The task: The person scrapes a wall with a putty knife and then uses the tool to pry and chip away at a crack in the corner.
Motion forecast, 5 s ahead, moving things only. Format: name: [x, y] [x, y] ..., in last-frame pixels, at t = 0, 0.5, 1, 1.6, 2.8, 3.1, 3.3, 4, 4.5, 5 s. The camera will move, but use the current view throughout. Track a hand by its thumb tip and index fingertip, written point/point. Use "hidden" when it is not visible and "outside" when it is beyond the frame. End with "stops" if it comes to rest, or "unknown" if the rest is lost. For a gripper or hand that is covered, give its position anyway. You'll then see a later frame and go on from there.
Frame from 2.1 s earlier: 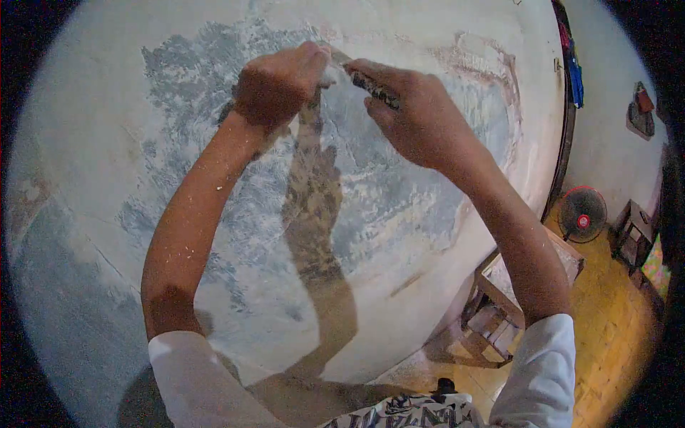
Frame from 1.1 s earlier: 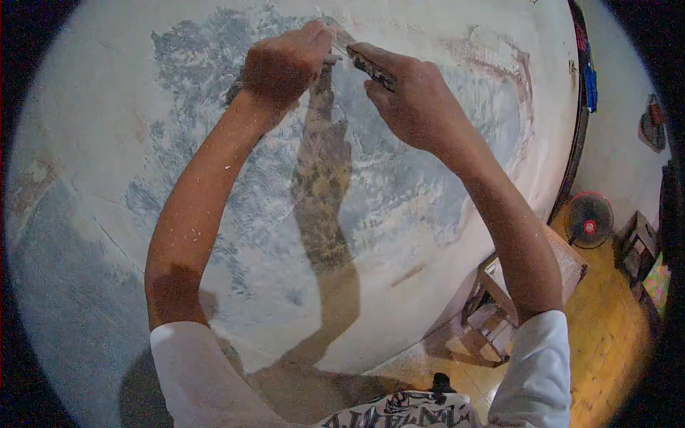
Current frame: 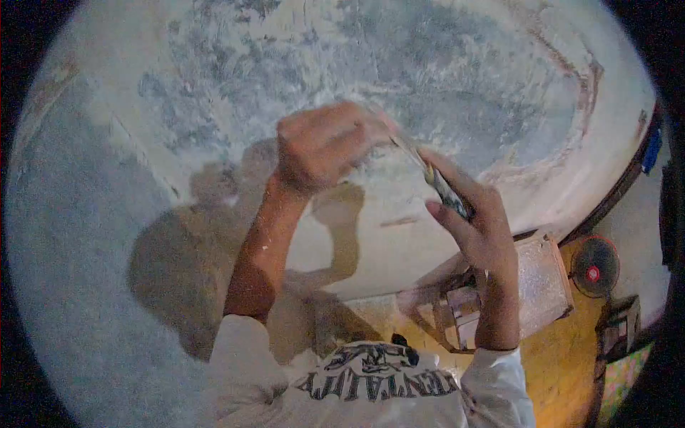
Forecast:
putty knife with black and yellow handle: [428, 171] [445, 246] [413, 278] [346, 260] [273, 235] [277, 235] [280, 234] [293, 237] stops
small thin metal chisel: hidden [410, 263] [366, 306] [313, 272] hidden hidden hidden hidden hidden hidden
left hand: [370, 142]/[377, 133] [413, 249]/[421, 234] [383, 285]/[368, 277] [321, 256]/[330, 267] [270, 235]/[255, 227] [277, 235]/[259, 229] [278, 232]/[259, 225] [292, 233]/[276, 230] stops
right hand: [434, 207]/[430, 155] [456, 266]/[442, 240] [430, 289]/[422, 273] [365, 279]/[355, 261] [277, 246]/[277, 231] [281, 245]/[278, 230] [286, 244]/[281, 230] [301, 243]/[291, 231] stops

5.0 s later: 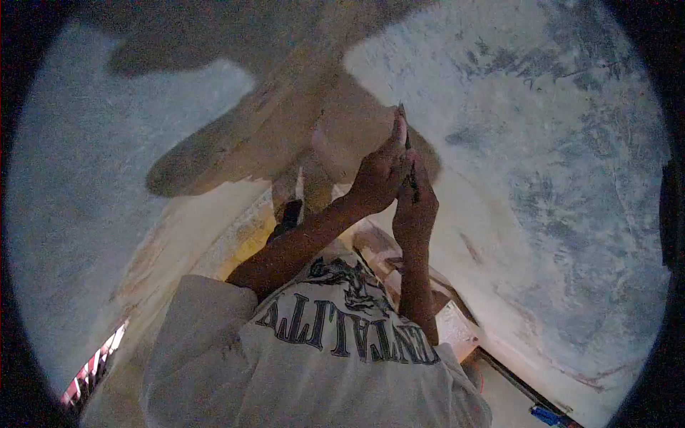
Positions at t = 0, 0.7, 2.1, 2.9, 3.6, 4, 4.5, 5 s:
left hand: [410, 154]/[397, 113] [409, 155]/[393, 111] [395, 119]/[409, 133] [391, 114]/[404, 128] [391, 116]/[403, 129] [389, 111]/[401, 124] [394, 120]/[401, 123] [389, 111]/[400, 120]
right hand: [404, 178]/[411, 155] [400, 179]/[407, 155] [401, 189]/[403, 169] [394, 169]/[394, 172] [392, 186]/[393, 181] [394, 191]/[391, 173] [395, 184]/[396, 172] [391, 181]/[395, 175]

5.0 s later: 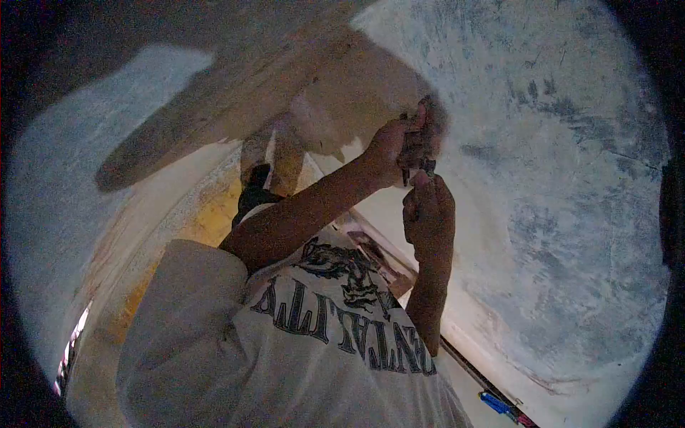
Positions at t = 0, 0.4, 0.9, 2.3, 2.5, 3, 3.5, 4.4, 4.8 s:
putty knife with black and yellow handle: [428, 162] [426, 160] [420, 159] [445, 199] [442, 204] [425, 188] [441, 208] [425, 167] [445, 150]
small thin metal chisel: [406, 171] [404, 170] [396, 166] [411, 202] [406, 207] [395, 192] [406, 210] [396, 168] [394, 103]
left hand: [418, 109]/[426, 122] [419, 120]/[427, 121] [410, 106]/[418, 120] [443, 150]/[444, 170] [442, 159]/[440, 173] [424, 143]/[426, 156] [439, 163]/[436, 180] [422, 110]/[424, 129] [421, 101]/[413, 95]
right hand: [409, 186]/[412, 179] [409, 184]/[410, 170] [404, 181]/[404, 177] [432, 214]/[429, 220] [428, 219]/[427, 224] [412, 206]/[416, 208] [427, 217]/[425, 223] [419, 180]/[413, 191] [429, 168]/[425, 169]

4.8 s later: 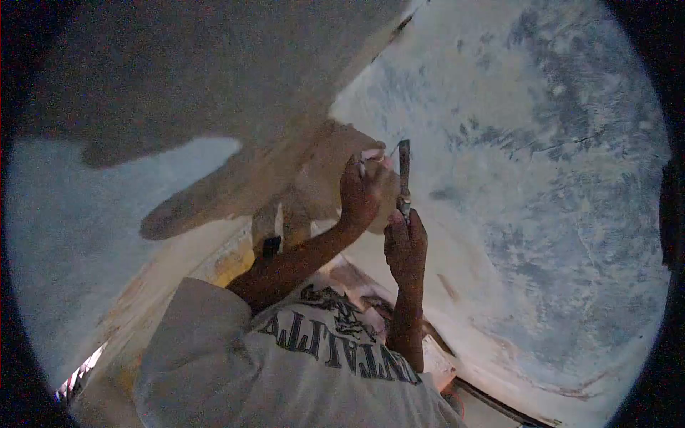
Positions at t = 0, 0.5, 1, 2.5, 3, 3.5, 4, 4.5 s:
putty knife with black and yellow handle: [405, 197] [428, 159] [426, 142] [463, 148] [478, 147] [528, 167] [536, 140] [542, 142]
small thin metal chisel: [362, 167] [416, 175] [417, 155] [437, 153] [453, 144] [457, 105] [454, 71] [458, 71]
left hand: [381, 161]/[377, 157] [439, 163]/[444, 113] [432, 149]/[439, 94] [463, 150]/[475, 95] [478, 140]/[484, 85] [518, 114]/[505, 116] [498, 80]/[491, 94] [502, 77]/[496, 92]
right hand: [393, 214]/[392, 216] [420, 180]/[407, 166] [418, 168]/[411, 152] [459, 165]/[438, 150] [484, 169]/[461, 154] [518, 213]/[551, 171] [543, 207]/[551, 146] [552, 197]/[555, 151]

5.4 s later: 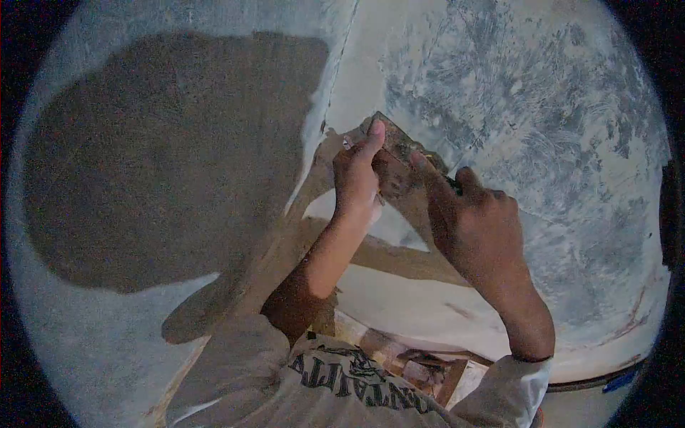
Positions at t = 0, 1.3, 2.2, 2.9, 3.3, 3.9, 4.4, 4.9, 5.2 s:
putty knife with black and yellow handle: [426, 160] [418, 167] [411, 170] [472, 296] [485, 319] [438, 336] [382, 396] outside outside
small thin metal chisel: [347, 143] [348, 147] [339, 143] [448, 267] [478, 322] [428, 353] [366, 414] outside outside
left hand: [376, 121]/[383, 135] [373, 125]/[381, 137] [366, 117]/[372, 126] [472, 250]/[453, 253] [497, 315]/[485, 296] [443, 345]/[427, 324] [390, 406]/[351, 385] outside outside
right hand: [442, 202]/[423, 157] [432, 210]/[414, 163] [423, 212]/[411, 180] [466, 323]/[476, 285] [477, 348]/[480, 307] [433, 349]/[433, 318] [389, 414]/[376, 373] outside outside

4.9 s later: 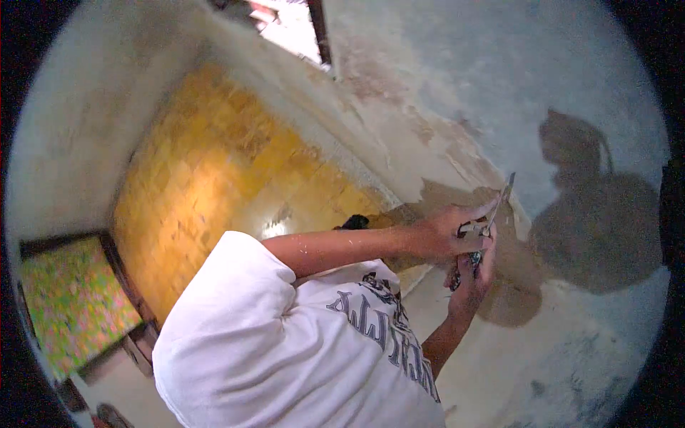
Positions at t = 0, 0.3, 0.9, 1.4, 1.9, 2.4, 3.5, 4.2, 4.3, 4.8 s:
putty knife with black and yellow handle: [484, 229] [425, 211] [422, 226] [337, 198] [183, 163] [147, 91] [158, 69] [241, 72] [253, 82] [290, 97]
small thin metal chisel: [467, 229] [411, 210] [408, 234] [323, 211] [178, 182] [137, 106] [151, 60] [235, 62] [248, 72] hidden
left hand: [483, 246]/[496, 200] [427, 217]/[426, 179] [426, 238]/[422, 226] [346, 208]/[343, 198] [184, 172]/[188, 169] [146, 94]/[149, 92] [149, 70]/[162, 66] [233, 67]/[246, 70] [247, 75]/[258, 80] [283, 94]/[282, 101]
right hand: [467, 251]/[489, 228] [412, 235]/[434, 193] [424, 254]/[430, 215] [348, 228]/[338, 188] [186, 184]/[180, 157] [148, 102]/[145, 83] [147, 78]/[169, 65] [231, 71]/[252, 73] [248, 78]/[263, 82] [287, 96]/[296, 98]

